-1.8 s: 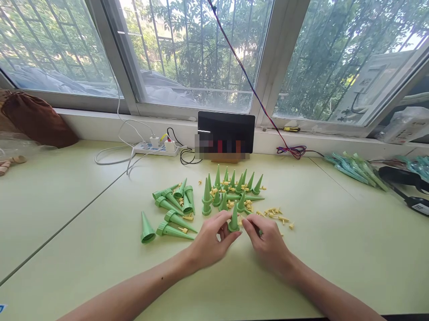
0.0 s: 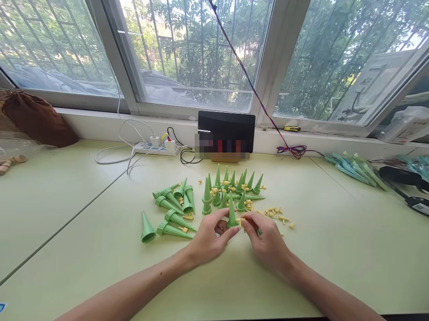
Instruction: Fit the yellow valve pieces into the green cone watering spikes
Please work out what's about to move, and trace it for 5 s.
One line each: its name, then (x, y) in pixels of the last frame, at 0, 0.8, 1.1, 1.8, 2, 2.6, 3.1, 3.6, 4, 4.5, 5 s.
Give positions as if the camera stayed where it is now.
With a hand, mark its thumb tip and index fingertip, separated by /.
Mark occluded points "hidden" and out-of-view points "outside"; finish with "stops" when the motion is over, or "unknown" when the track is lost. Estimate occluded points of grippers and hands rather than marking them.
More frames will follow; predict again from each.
left hand: (239, 227)/(237, 218) (240, 228)/(239, 224) (240, 230)/(237, 225) (238, 234)/(237, 224) (238, 235)/(236, 228) (238, 233)/(237, 231) (240, 230)/(241, 225) (241, 229)/(243, 223) (242, 230)/(237, 229) (239, 230)/(235, 229) (238, 226)/(237, 218)
right hand: (243, 220)/(241, 226) (244, 222)/(243, 231) (242, 224)/(242, 231) (243, 224)/(247, 236) (244, 225)/(250, 238) (243, 223)/(251, 237) (243, 226)/(245, 236) (243, 226)/(243, 234) (244, 224)/(245, 236) (244, 224)/(246, 236) (244, 220)/(242, 226)

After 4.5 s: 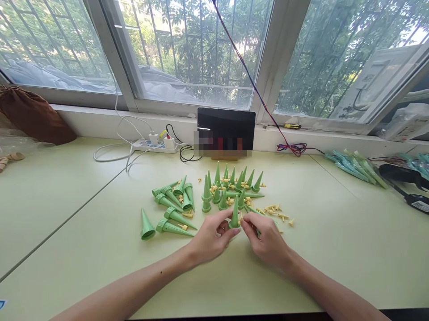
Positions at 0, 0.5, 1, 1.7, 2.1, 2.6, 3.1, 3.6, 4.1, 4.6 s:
green cone watering spike: (235, 217) (231, 214) (230, 221) (226, 228) stops
yellow valve body: (240, 219) (238, 218) (235, 225) (233, 230) stops
left hand: (238, 228)/(235, 227) (237, 224)/(236, 216) (233, 227)/(235, 210) (232, 221)/(229, 221) (231, 218)/(228, 224) (230, 218)/(227, 227) (234, 223)/(234, 223) (235, 226)/(237, 229) (235, 225)/(237, 225) (232, 222)/(236, 227)
right hand: (243, 221)/(245, 233) (244, 217)/(242, 223) (247, 213)/(245, 219) (246, 215)/(245, 221) (245, 218)/(240, 219) (243, 220)/(240, 225) (243, 220)/(240, 224) (243, 223)/(239, 226) (246, 222)/(240, 223) (244, 222)/(240, 222)

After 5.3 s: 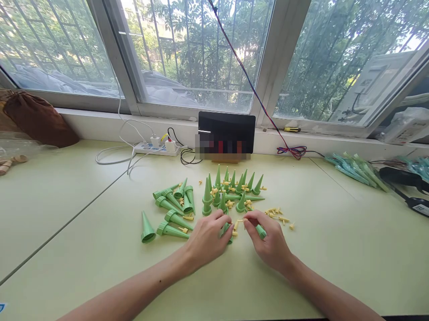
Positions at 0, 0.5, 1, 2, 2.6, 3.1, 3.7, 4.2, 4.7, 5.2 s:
green cone watering spike: (227, 231) (228, 230) (229, 231) (229, 226) (226, 219) (230, 222) stops
yellow valve body: (235, 233) (236, 235) (237, 238) (237, 227) (234, 218) (237, 221) (237, 222) stops
left hand: (230, 224)/(230, 229) (232, 229)/(232, 234) (234, 231)/(232, 239) (235, 231)/(235, 226) (232, 222)/(231, 217) (235, 229)/(236, 219) (235, 230)/(239, 216) (233, 231)/(240, 218) stops
right hand: (247, 221)/(244, 223) (246, 222)/(243, 223) (246, 222)/(243, 225) (248, 220)/(241, 223) (250, 220)/(244, 223) (246, 222)/(240, 221) (243, 225)/(239, 222) (242, 225)/(237, 227) (239, 226)/(244, 238) (241, 227)/(239, 229)

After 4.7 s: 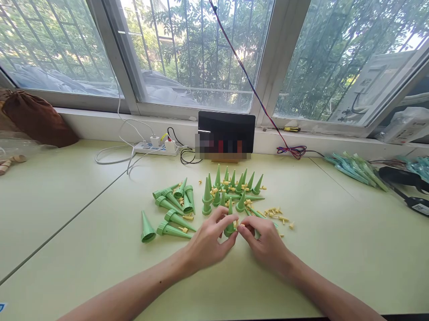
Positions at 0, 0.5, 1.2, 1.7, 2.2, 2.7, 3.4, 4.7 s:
right hand: (239, 226)/(244, 238) (241, 226)/(239, 228) (240, 224)/(246, 238) (241, 223)/(253, 241) (241, 225)/(239, 227) (240, 225)/(243, 235) (241, 223)/(253, 240) (241, 224)/(242, 235)

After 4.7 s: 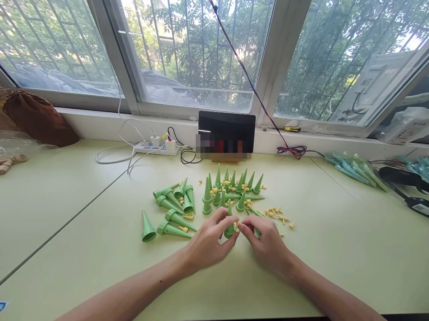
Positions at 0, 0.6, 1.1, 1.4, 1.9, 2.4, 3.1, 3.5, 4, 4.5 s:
right hand: (241, 224)/(242, 235) (242, 223)/(249, 240) (242, 226)/(238, 227) (241, 224)/(241, 233) (242, 222)/(248, 240) (240, 226)/(251, 241) (241, 226)/(238, 224) (242, 222)/(244, 236) (241, 225)/(242, 233) (243, 222)/(251, 242)

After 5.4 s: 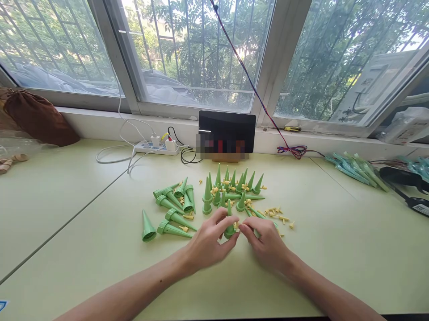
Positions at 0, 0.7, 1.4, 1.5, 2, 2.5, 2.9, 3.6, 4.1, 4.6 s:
right hand: (241, 223)/(246, 239) (241, 223)/(244, 236) (241, 223)/(243, 234) (242, 223)/(244, 235) (242, 226)/(238, 226) (242, 223)/(245, 236) (241, 225)/(238, 226) (242, 223)/(247, 238) (241, 225)/(238, 229) (241, 226)/(245, 237)

